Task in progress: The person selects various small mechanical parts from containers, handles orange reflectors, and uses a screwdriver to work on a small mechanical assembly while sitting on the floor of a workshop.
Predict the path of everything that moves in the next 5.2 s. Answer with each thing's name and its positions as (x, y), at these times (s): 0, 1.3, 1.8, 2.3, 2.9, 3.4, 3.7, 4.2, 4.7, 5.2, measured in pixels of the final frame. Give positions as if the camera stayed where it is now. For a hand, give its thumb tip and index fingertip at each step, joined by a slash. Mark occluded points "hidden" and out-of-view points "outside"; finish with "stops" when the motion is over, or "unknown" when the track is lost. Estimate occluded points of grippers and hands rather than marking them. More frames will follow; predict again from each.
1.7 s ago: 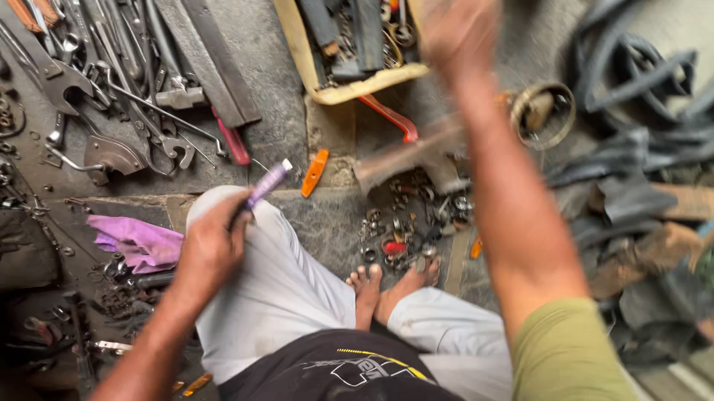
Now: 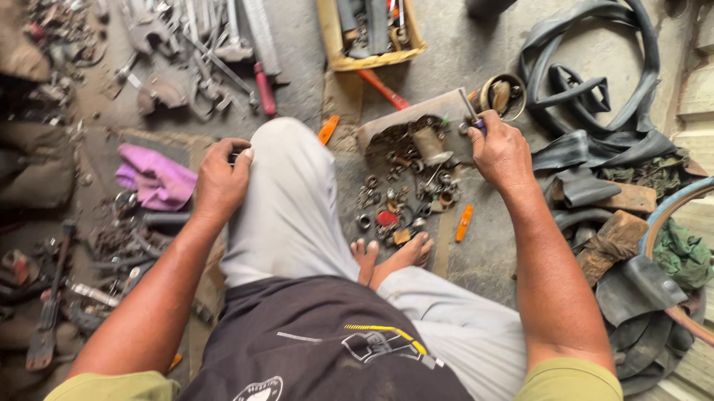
purple-handled screwdriver: (474, 116) outside hidden hidden hidden (644, 251) (565, 234) (453, 171) (374, 77) (444, 92)
plastic box with blue and red label: hidden hidden hidden outside (308, 39) (304, 79) (298, 85) stops
orange reflector: (328, 129) (328, 129) (328, 129) (328, 129) (328, 129) (328, 129) (328, 129) (362, 96) (362, 87) (402, 123)
right hand: (470, 130)/(481, 120) outside outside outside (522, 40)/(523, 22) (634, 259)/(640, 256) (565, 248)/(570, 235) (452, 182)/(458, 173) (353, 88)/(365, 74) (465, 52)/(453, 63)

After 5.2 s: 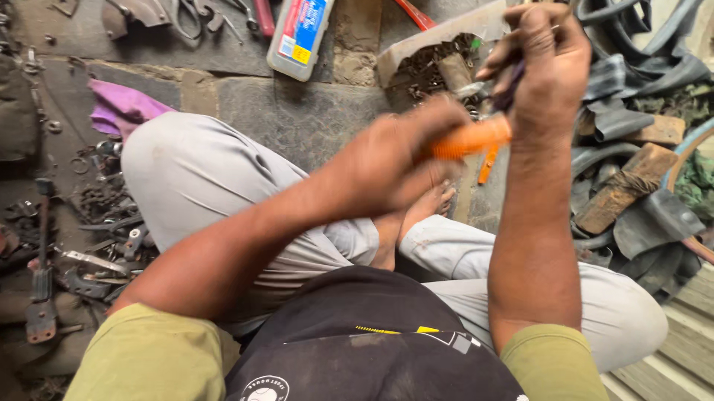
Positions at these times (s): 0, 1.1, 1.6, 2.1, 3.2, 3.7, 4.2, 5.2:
purple-handled screwdriver: (511, 80) (453, 127) (371, 128) (273, 129) stops
orange reflector: (471, 138) (345, 44) hidden hidden (122, 317) (116, 310) (88, 298) hidden
orange reflector: hidden hidden hidden hidden (143, 290) (133, 294) (103, 272) (83, 280)
orange reflector: (140, 325) (140, 325) (140, 325) (140, 325) (140, 325) (140, 325) (140, 325) (96, 308)
orange reflector: (59, 334) (59, 334) (59, 334) (59, 334) (59, 334) (59, 334) (59, 334) (97, 306)
left hand: (457, 171)/(460, 126) (352, 10)/(354, 11) unknown
right hand: (532, 17)/(511, 29) (442, 137)/(449, 130) (429, 132)/(429, 123) (306, 113)/(288, 101) (279, 100)/(265, 77) (294, 100)/(285, 78) (287, 106)/(273, 84) (295, 119)/(278, 99)

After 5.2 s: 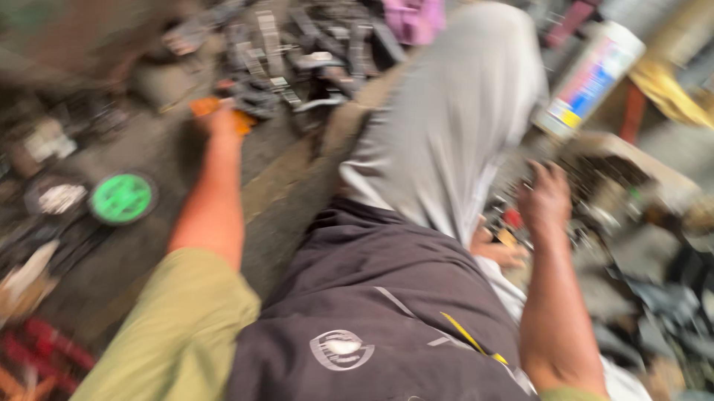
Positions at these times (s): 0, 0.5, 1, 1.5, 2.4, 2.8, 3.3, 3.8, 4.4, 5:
purple-handled screwdriver: (502, 170) (502, 170) (502, 170) (502, 170) (500, 156) (548, 148) (543, 105) (621, 116) outside outside
orange reflector: hidden hidden hidden hidden (641, 94) (581, 78) (527, 64) (520, 66) stops
orange reflector: (257, 92) (251, 86) (576, 106) (535, 135) (538, 112) (540, 100) (540, 100) (573, 91) (686, 157) (674, 164)
orange reflector: (238, 119) (232, 63) (583, 100) (524, 124) (553, 104) (569, 92) stops
orange reflector: (207, 107) (217, 73) (609, 67) (525, 102) (544, 83) stops
left hand: (229, 95)/(211, 98) (243, 58)/(238, 57) (598, 77)/(583, 71) (510, 122)/(498, 109) (612, 110)/(620, 90) (557, 67)/(554, 59) (504, 71)/(504, 64) (569, 99)/(575, 92) (664, 174)/(666, 165) (652, 175)/(652, 171)
right hand: (521, 182)/(533, 161) (587, 168)/(599, 166) (613, 89)/(600, 80) (526, 143)/(529, 127) (481, 171)/(498, 162) (520, 162)/(530, 160) (504, 114)/(528, 113) (575, 122)/(588, 113) (695, 214)/outside (680, 215)/(698, 199)

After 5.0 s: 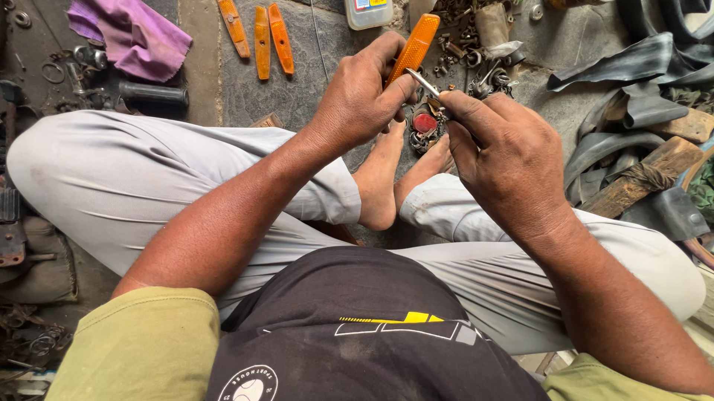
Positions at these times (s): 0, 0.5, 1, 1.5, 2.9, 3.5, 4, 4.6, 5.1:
purple-handled screwdriver: (440, 98) (430, 104) (439, 104) (419, 100) (419, 105) (422, 102) (444, 105) (456, 88) (490, 59)
orange reflector: (413, 51) (415, 64) (400, 58) (401, 57) (404, 67) (396, 73) (437, 113) (438, 99) (463, 63)
thin metal wire: (318, 40) (318, 40) (318, 40) (318, 40) (318, 40) (318, 40) (318, 40) (353, 25) (383, 12)
left hand: (410, 75)/(410, 64) (404, 85)/(400, 71) (399, 83)/(394, 72) (397, 85)/(397, 71) (397, 89)/(390, 79) (395, 98)/(390, 85) (428, 141)/(420, 120) outside (383, 16)/(388, 5)
right hand: (448, 126)/(447, 99) (443, 128)/(439, 108) (431, 111)/(431, 92) (429, 126)/(424, 101) (435, 133)/(420, 102) (440, 121)/(434, 95) (416, 119)/(427, 105) (433, 106)/(438, 99) (467, 71)/(461, 46)

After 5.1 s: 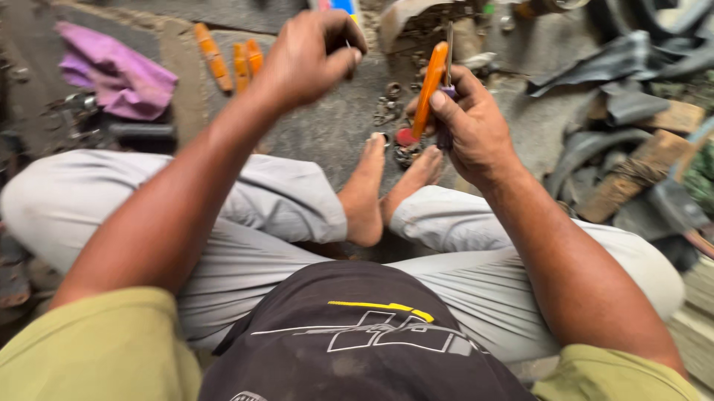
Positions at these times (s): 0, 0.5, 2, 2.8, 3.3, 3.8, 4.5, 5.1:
purple-handled screwdriver: (447, 87) (469, 109) (436, 106) (442, 99) (426, 112) (427, 103) (394, 117) (398, 121)
orange reflector: (430, 89) (461, 91) (410, 109) (407, 106) (402, 109) (383, 97) (373, 86) (369, 91)
thin metal wire: (349, 51) hidden (415, 179) (397, 163) (396, 153) (391, 154) (379, 140) (373, 140)
left hand: (354, 52)/(358, 42) (435, 133)/(440, 114) (393, 120)/(416, 107) (392, 118)/(414, 106) (394, 130)/(412, 110) (395, 123)/(399, 96) (382, 108)/(383, 78) (380, 109)/(380, 76)
right hand: (435, 96)/(428, 73) (475, 86)/(458, 62) (402, 132)/(414, 83) (406, 125)/(408, 81) (397, 128)/(407, 82) (411, 108)/(425, 92) (407, 152)/(396, 122) (414, 150)/(397, 123)

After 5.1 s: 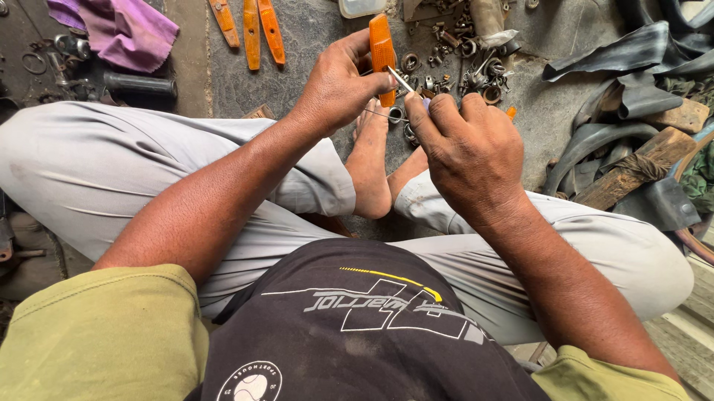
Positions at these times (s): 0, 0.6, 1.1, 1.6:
purple-handled screwdriver: (415, 95) (412, 98) (405, 97) (395, 103)
left hand: (393, 80)/(396, 44) (390, 91)/(391, 55) (384, 86)/(388, 60) (378, 89)/(383, 62)
right hand: (430, 128)/(414, 96) (426, 131)/(416, 104) (426, 129)/(417, 99) (421, 142)/(416, 118)

